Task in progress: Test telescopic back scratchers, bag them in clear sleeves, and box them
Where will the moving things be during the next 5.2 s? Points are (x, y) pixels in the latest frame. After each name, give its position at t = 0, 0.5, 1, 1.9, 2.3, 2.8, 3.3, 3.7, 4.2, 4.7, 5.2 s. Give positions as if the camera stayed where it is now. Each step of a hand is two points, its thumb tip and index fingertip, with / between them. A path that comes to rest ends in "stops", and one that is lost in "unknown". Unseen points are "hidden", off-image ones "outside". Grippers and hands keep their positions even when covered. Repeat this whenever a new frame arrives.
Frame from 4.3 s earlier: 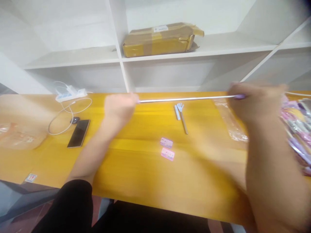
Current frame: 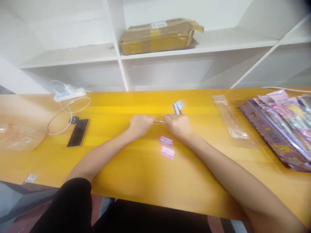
purple telescopic back scratcher: (158, 121) (157, 123) (158, 122) (160, 133) (162, 132) (161, 129) (158, 124) (166, 134) (172, 135) (183, 135) (179, 138)
clear plastic sleeve: (230, 117) (230, 117) (230, 117) (230, 117) (230, 117) (207, 121) (179, 125) (151, 129) (147, 132) (136, 124) (141, 126)
left hand: (147, 122)/(148, 124) (149, 123)/(149, 125) (151, 123)/(150, 124) (155, 136)/(156, 135) (154, 135)/(156, 134) (153, 134)/(155, 129) (152, 132)/(157, 133) (167, 148)/(167, 145) (166, 147)/(161, 152) (151, 129)/(154, 133) (158, 139)/(156, 137)
right hand: (165, 118)/(166, 124) (165, 122)/(165, 125) (165, 121)/(165, 123) (173, 130)/(175, 128) (216, 113)/(218, 114) unknown

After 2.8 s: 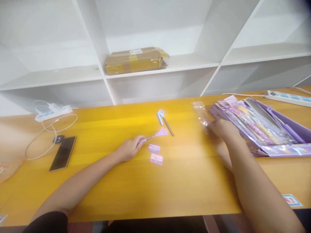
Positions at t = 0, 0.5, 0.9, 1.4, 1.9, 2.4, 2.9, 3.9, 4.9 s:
purple telescopic back scratcher: (149, 138) (145, 133) (152, 142) (158, 141) (166, 141) (163, 144) (160, 146) (161, 145) (150, 140)
clear plastic sleeve: (182, 125) (159, 132) (134, 139) (131, 142) (121, 136) (127, 137) (124, 133) stops
left hand: (142, 143)/(144, 138) (141, 141)/(146, 142) (154, 155)/(156, 152) (153, 154)/(150, 160) (139, 139)/(143, 142) (146, 147)/(145, 146) (140, 137)/(136, 136) (143, 141)/(143, 140) (140, 138)/(139, 138)

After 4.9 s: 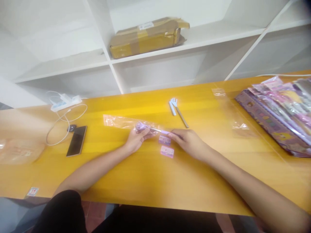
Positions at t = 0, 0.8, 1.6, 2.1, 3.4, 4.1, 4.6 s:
purple telescopic back scratcher: (160, 131) (146, 127) (144, 127) (145, 128) (149, 128) stops
clear plastic sleeve: (134, 124) (135, 125) (140, 122) (142, 124) (146, 124) stops
left hand: (150, 129)/(148, 129) (151, 130)/(150, 124) (162, 151)/(162, 149) (164, 156)/(163, 156) (157, 140)/(160, 138) (163, 152)/(163, 141) (163, 149)/(163, 142)
right hand: (168, 133)/(172, 141) (169, 135)/(169, 134) (162, 151)/(160, 149) (165, 150)/(160, 147) (162, 143)/(162, 143) stops

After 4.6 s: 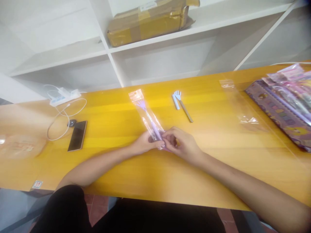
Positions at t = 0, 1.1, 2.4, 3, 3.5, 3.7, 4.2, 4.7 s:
purple telescopic back scratcher: (151, 122) (151, 126) (154, 150) (155, 167) (159, 172) (160, 171) stops
clear plastic sleeve: (149, 118) (148, 122) (154, 147) (156, 163) (160, 168) (161, 168) (163, 169) (163, 169)
purple label card: hidden hidden (167, 134) (173, 133) (162, 144) (162, 142) (164, 137) (175, 121)
left hand: (166, 144)/(165, 137) (164, 146)/(167, 142) (152, 121)/(144, 112) (156, 131)/(157, 124) (158, 131)/(160, 128) (159, 136)/(160, 127) (162, 149)/(159, 122) unknown
right hand: (164, 140)/(164, 140) (163, 142)/(163, 150) (167, 146)/(169, 147) (170, 132)/(177, 132) (169, 143)/(165, 143) (168, 142)/(165, 140) (170, 140)/(166, 139) (176, 124)/(176, 122)

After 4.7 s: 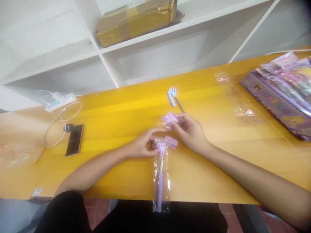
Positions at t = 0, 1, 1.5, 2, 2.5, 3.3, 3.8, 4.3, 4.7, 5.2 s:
purple label card: (170, 120) (165, 123) (164, 126) (163, 128) (162, 128) (159, 132) (159, 133) (161, 135) (160, 136) (158, 136)
right hand: (171, 122)/(171, 120) (168, 125)/(171, 121) (167, 126)/(169, 125) (168, 127)/(168, 126) (166, 127)/(167, 128) (167, 131)/(160, 128) (167, 133)/(160, 129) (168, 126)/(168, 130) (166, 134)/(165, 135) (165, 138)/(164, 139)

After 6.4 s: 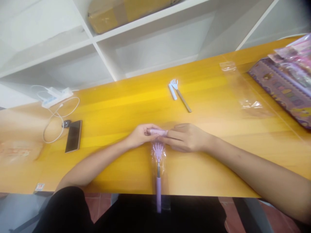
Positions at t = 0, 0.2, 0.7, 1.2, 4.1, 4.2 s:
left hand: (161, 137)/(162, 131) (161, 137)/(163, 131) (160, 137)/(163, 131) (160, 139)/(162, 132) (153, 128)/(156, 128) (153, 128)/(156, 128)
right hand: (169, 141)/(160, 139) (168, 141)/(157, 139) (167, 139)/(161, 138) (166, 138)/(170, 140) (266, 57)/(267, 62) (216, 65)/(222, 71)

